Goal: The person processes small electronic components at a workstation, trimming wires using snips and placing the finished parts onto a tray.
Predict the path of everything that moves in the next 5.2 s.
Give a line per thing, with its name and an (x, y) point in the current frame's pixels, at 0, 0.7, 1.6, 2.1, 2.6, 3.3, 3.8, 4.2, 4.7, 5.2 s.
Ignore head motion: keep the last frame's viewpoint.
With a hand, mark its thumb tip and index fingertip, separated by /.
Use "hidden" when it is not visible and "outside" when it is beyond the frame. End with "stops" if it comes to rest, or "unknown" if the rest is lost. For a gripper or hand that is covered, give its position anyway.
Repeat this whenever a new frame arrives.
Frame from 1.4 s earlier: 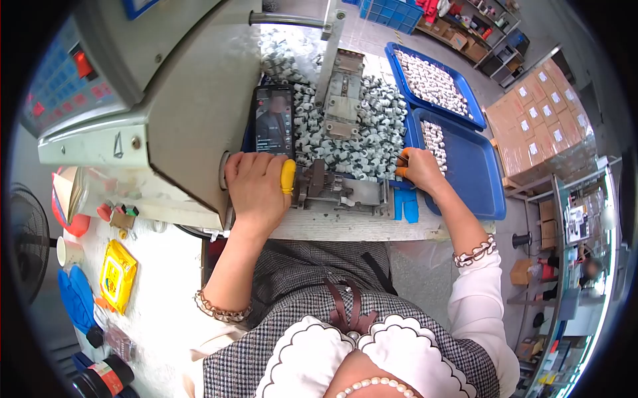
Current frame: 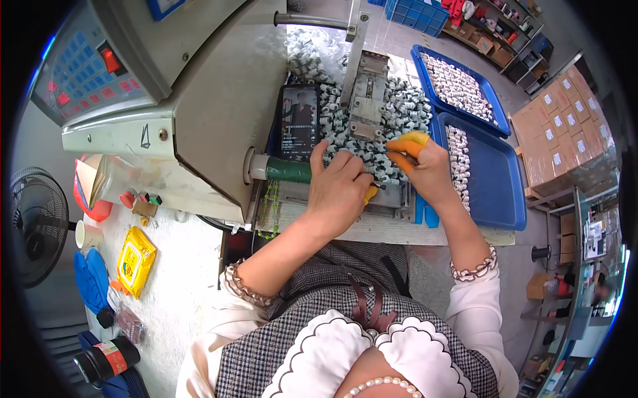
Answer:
small dark metal snips: (409, 158) (401, 161) (402, 193) (385, 203) (380, 203) (397, 153) (382, 145) (377, 142) (389, 186) (376, 191)
left hand: (358, 191)/(368, 180) (313, 171)/(319, 157) (313, 172)/(319, 163) (313, 166)/(318, 161) (315, 169)/(319, 160) (314, 176)/(321, 157) (311, 174)/(319, 157) (311, 179)/(322, 163) (312, 172)/(319, 158) (314, 169)/(318, 160)
right hand: (388, 160)/(386, 147) (380, 165)/(379, 153) (377, 195)/(373, 187) (364, 201)/(364, 191) (360, 203)/(362, 192) (373, 161)/(372, 156) (361, 157)/(361, 163) (358, 156)/(359, 161) (385, 194)/(383, 172) (369, 201)/(375, 174)

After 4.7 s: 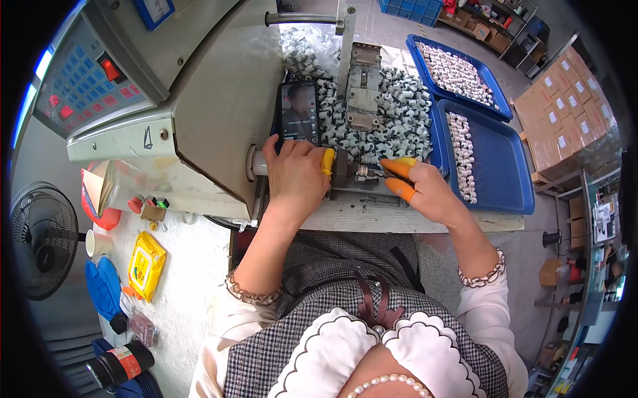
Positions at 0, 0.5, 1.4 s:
small dark metal snips: (393, 175) (380, 181) hidden
left hand: (315, 166)/(321, 152) (317, 162)/(321, 153) (359, 181)/(372, 170)
right hand: (389, 183)/(386, 162) (373, 191)/(377, 164) (388, 181)/(379, 163)

